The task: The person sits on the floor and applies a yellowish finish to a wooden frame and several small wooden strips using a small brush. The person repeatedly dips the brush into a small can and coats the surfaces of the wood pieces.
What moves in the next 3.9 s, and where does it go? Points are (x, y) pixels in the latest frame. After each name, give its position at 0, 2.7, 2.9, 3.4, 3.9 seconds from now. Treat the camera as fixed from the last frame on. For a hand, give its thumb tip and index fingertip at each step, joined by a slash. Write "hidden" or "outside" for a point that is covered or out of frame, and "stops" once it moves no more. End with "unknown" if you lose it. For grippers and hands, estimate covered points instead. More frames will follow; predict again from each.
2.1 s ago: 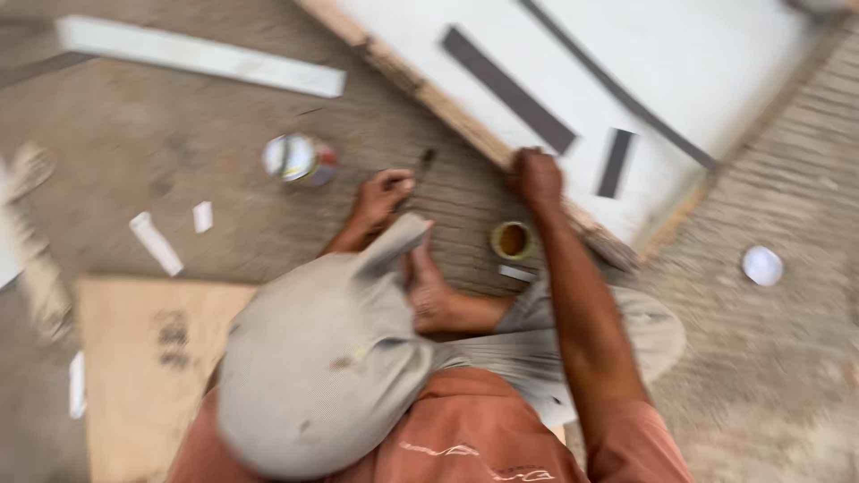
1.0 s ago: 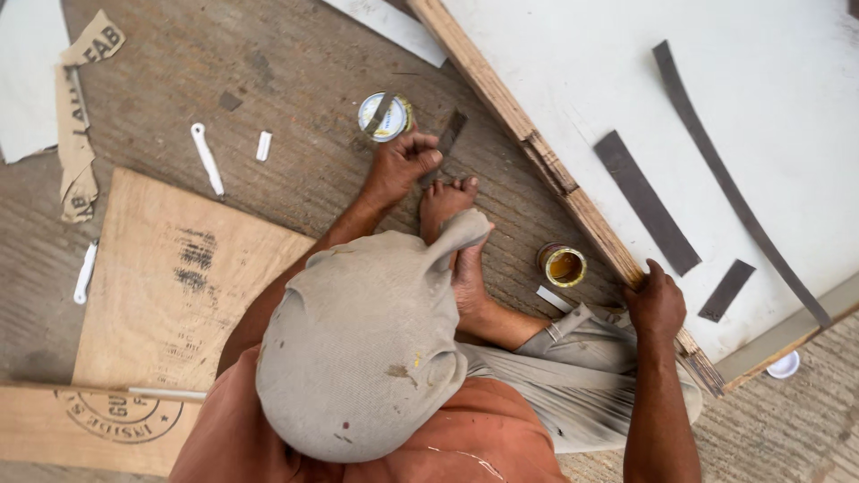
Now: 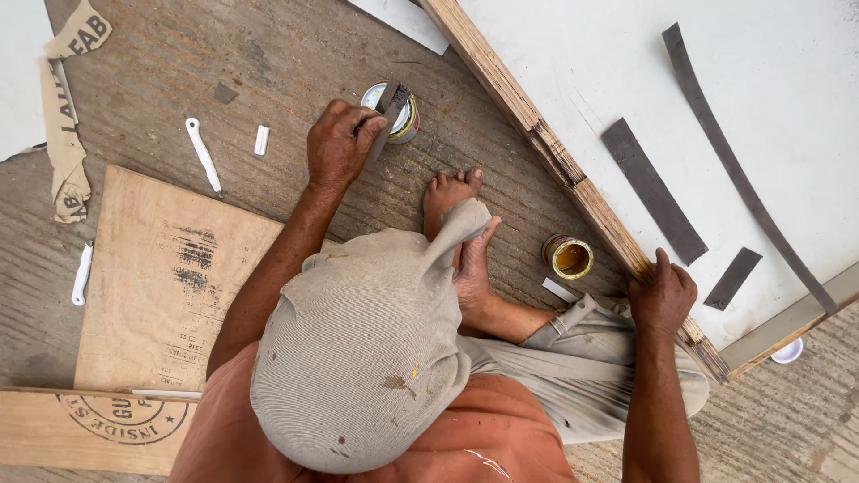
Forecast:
small flat glue spreader strip: (388, 121) (298, 133) stops
long white and grey laminate strip: (399, 19) (431, 21) (442, 46) (534, 155) (557, 199)
left hand: (383, 123)/(372, 114) (449, 53)/(459, 50) (467, 90)/(472, 85) (546, 204)/(554, 185) (535, 238)/(568, 209)
right hand: (630, 284)/(660, 251) (596, 148)/(606, 142) (605, 159)/(616, 152) (625, 227)/(633, 205) (598, 253)/(600, 242)

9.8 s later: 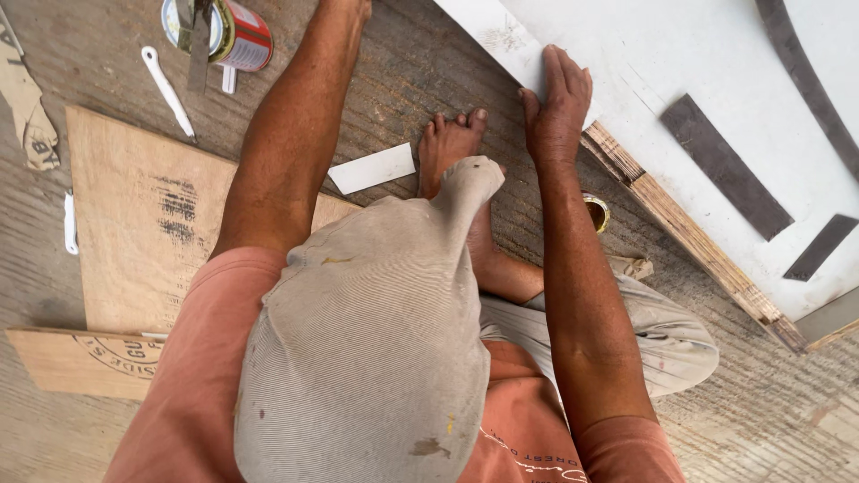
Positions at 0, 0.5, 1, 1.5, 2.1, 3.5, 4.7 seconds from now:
small flat glue spreader strip: (199, 54) (199, 54) (199, 54) (199, 54) hidden (302, 25) (509, 161)
long white and grey laminate strip: (499, 32) (509, 3) (484, 41) (497, 22) (469, 33) stops
small open can of yellow glue: (595, 213) (595, 213) (595, 213) (595, 213) (595, 213) (540, 202) (525, 155)
right hand: (512, 73)/(546, 13) (553, 75)/(569, 31) (557, 120)/(564, 97) (551, 127)/(583, 74) (601, 235)/(658, 211) (516, 219)/(587, 178) (511, 181)/(561, 136)

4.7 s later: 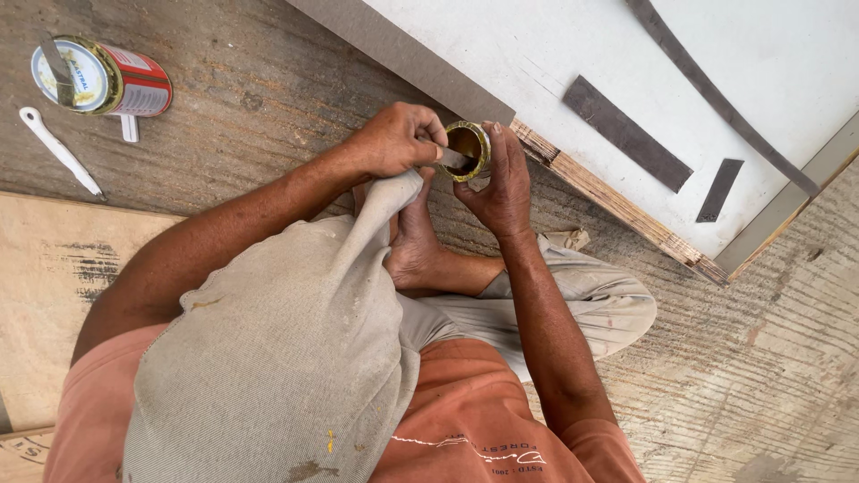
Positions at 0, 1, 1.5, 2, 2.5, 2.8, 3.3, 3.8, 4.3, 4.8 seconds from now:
small flat glue spreader strip: (451, 158) (348, 44) (348, 39) (334, 41) outside (377, 49) (406, 73) (373, 73) (381, 75) (380, 73)
small open can of yellow glue: (464, 150) (491, 118) (501, 120) (493, 117) (491, 113) (497, 115) (503, 110) (477, 177) stops
left hand: (439, 153)/(437, 144) (323, 56)/(319, 40) (321, 58)/(320, 46) (313, 72)/(313, 56) (254, 17)/(257, 10) (347, 70)/(347, 59) (380, 89)/(380, 81) (353, 107)/(354, 87) (352, 104)/(357, 85) (361, 107)/(364, 86)
right hand: (456, 177)/(492, 129) (483, 146)/(528, 78) (490, 146)/(533, 80) (485, 146)/(522, 76) (484, 143)/(520, 72) (489, 143)/(526, 74) (491, 142)/(537, 73) (468, 204)/(501, 153) (480, 197)/(512, 154) (456, 127)/(477, 78)

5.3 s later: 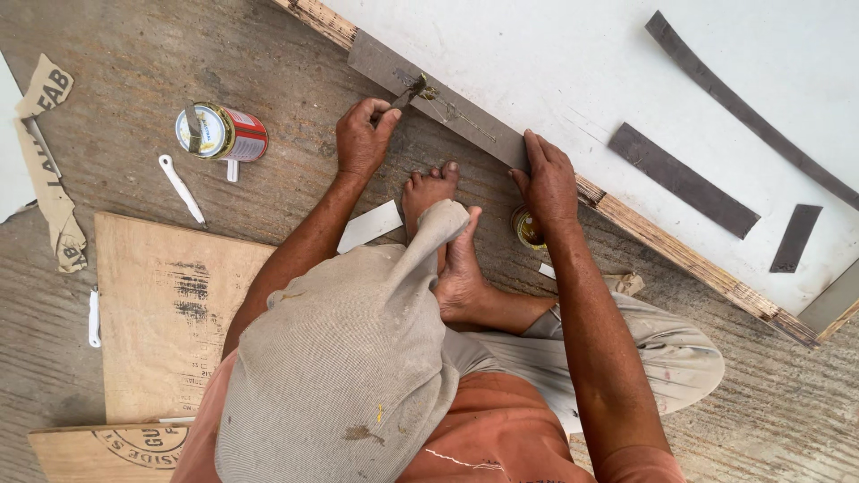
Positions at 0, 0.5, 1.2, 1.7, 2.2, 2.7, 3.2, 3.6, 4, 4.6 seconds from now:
small flat glue spreader strip: (405, 97) (388, 67) (364, 54) (321, 36) (392, 70) (314, 41) (346, 29) (348, 30) (316, 5) (357, 47)
long white and grey laminate strip: (450, 107) (442, 96) (443, 90) stops
left hand: (397, 106)/(388, 104) (380, 74)/(369, 84) (360, 62)/(348, 73) (335, 49)/(326, 65) (387, 79)/(375, 91) (323, 42)/(314, 55) (342, 40)/(331, 52) (344, 40)/(333, 54) (323, 18)/(314, 32) (359, 54)/(348, 47)
right hand: (509, 175)/(530, 131) (506, 167)/(527, 123) (507, 165)/(526, 120) stops

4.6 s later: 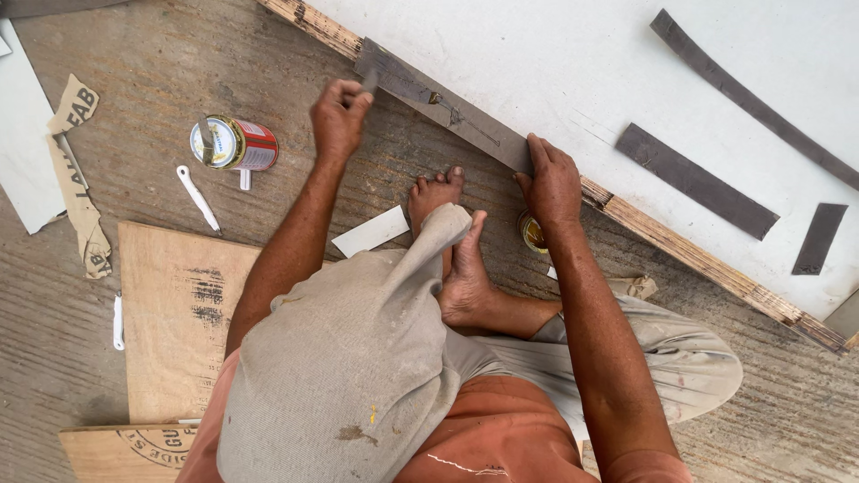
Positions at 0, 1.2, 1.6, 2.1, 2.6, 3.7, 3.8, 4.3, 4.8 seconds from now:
small flat glue spreader strip: (370, 79) (391, 79) (429, 109) (363, 60) (411, 87) (386, 91) (386, 90) (403, 100) (472, 149)
left hand: (373, 86)/(362, 80) (386, 90)/(379, 88) (415, 116)/(409, 115) (362, 70)/(355, 68) (405, 103)/(398, 102) (382, 106)/(375, 103) (380, 105)/(373, 102) (397, 119)/(397, 112) (455, 161)/(453, 160)

